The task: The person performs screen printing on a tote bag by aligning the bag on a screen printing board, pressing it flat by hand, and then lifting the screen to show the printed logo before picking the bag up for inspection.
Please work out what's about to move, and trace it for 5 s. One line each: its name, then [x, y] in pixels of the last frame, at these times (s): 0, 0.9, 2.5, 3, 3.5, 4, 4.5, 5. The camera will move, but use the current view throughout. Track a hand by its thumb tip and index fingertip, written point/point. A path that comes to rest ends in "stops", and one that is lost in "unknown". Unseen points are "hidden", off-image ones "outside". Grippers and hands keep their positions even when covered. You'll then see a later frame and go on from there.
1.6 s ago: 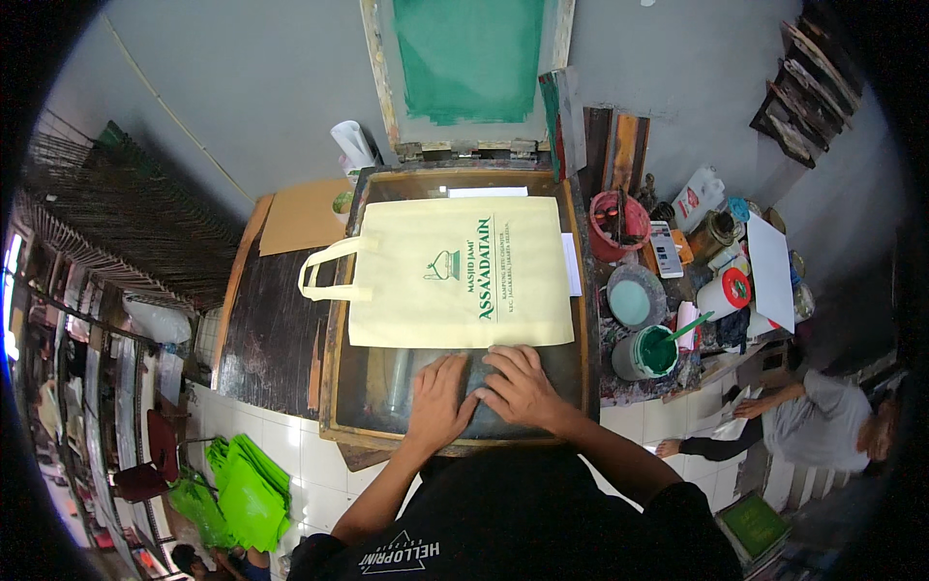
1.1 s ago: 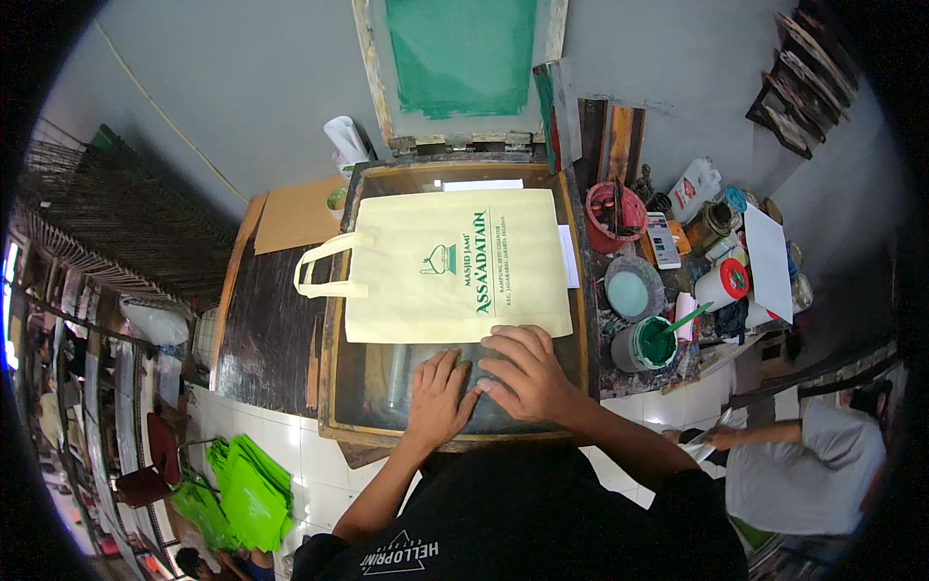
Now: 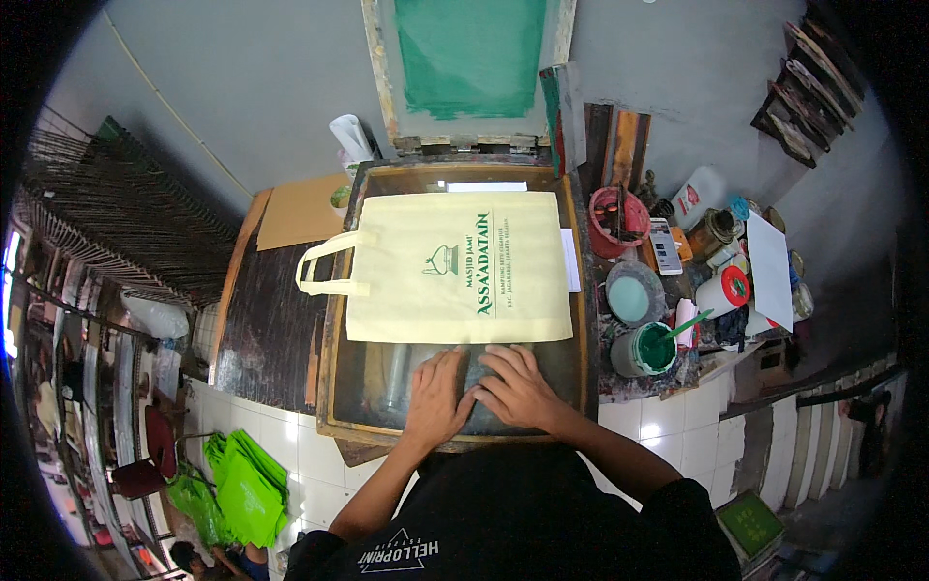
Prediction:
right hand: [478, 396]/[486, 383] [487, 385]/[491, 375] [486, 381]/[492, 373] [481, 378]/[490, 367] [488, 371]/[496, 365] [478, 373]/[492, 375] [485, 364]/[497, 367] [487, 361]/[499, 364]

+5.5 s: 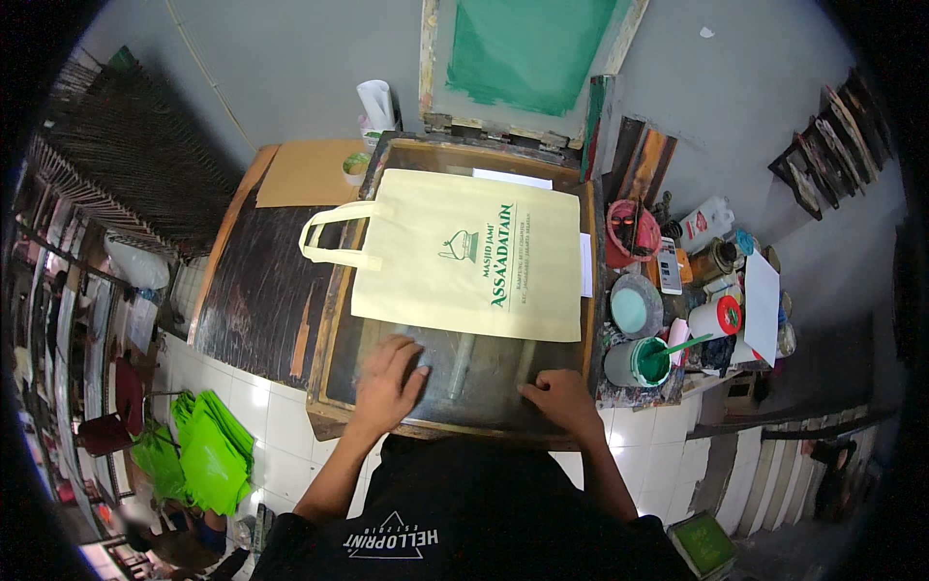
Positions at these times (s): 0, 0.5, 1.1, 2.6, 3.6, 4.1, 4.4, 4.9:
left hand: [425, 373]/[418, 345] [405, 370]/[389, 339] [408, 364]/[392, 335] [341, 342]/[331, 333] [342, 339]/[344, 344] stops
right hand: [521, 388]/[540, 393] [552, 388]/[556, 404] [558, 370]/[557, 395] [591, 392]/[600, 384] [589, 384]/[591, 378] stops

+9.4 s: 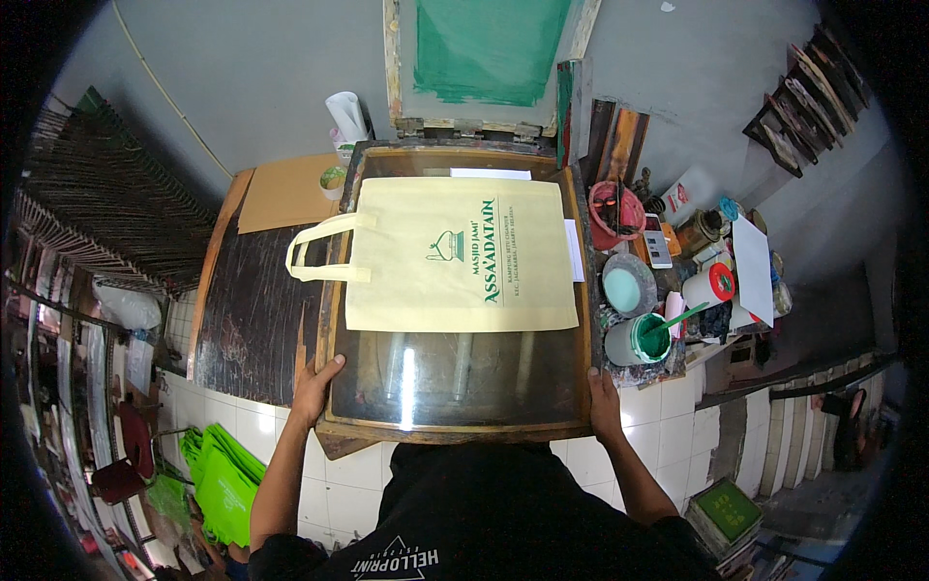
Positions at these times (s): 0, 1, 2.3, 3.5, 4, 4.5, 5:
right hand: [593, 370]/[591, 364] [591, 369]/[596, 367] [601, 383]/[605, 375] [609, 381]/[603, 374] [608, 378]/[617, 373] [614, 379]/[603, 377] [609, 379]/[609, 373]

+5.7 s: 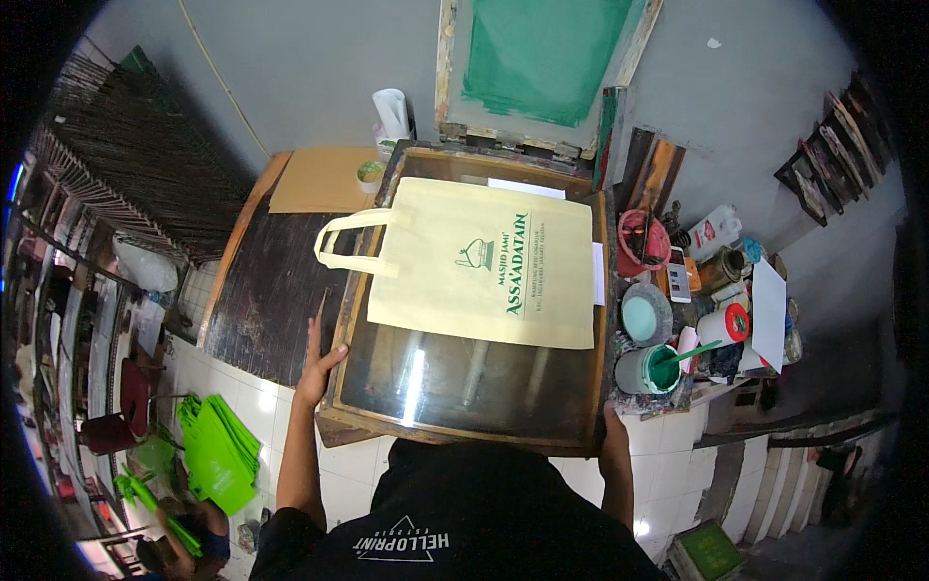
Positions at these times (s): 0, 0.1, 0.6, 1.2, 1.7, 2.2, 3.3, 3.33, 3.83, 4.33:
left hand: [342, 343]/[338, 325] [344, 345]/[347, 335] [343, 343]/[322, 323] [344, 341]/[354, 339] [340, 342]/[354, 343] [340, 340]/[348, 340] [342, 344]/[345, 337] [343, 344]/[346, 337] [339, 339]/[336, 328] [345, 335]/[330, 324]
right hand: [612, 403]/[613, 398] [631, 402]/[635, 400] [610, 401]/[614, 390] [612, 404]/[610, 394] [626, 406]/[634, 401] [601, 405]/[594, 400] [617, 405]/[615, 400] [615, 405]/[616, 401] [632, 401]/[624, 398] [607, 402]/[598, 399]

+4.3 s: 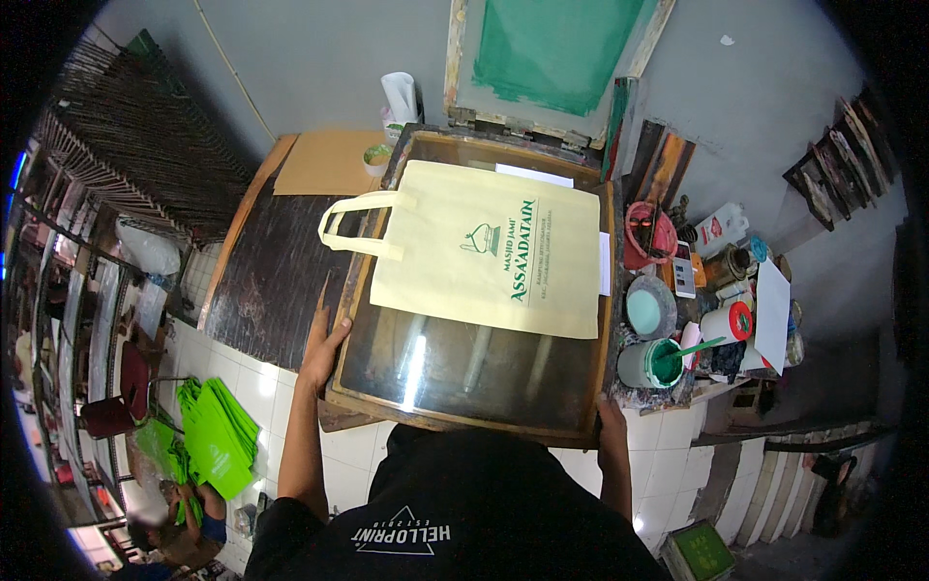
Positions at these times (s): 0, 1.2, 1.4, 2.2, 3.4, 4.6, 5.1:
left hand: [347, 317]/[332, 306] [342, 317]/[337, 312] [348, 319]/[357, 321] [345, 319]/[356, 320] [346, 317]/[360, 321] [345, 320]/[345, 309] [346, 316]/[339, 305]
right hand: [608, 393]/[599, 390] [617, 396]/[605, 389] [641, 389]/[640, 384] [605, 398]/[592, 392] [618, 401]/[614, 390] [621, 396]/[627, 387] [593, 394]/[601, 385]

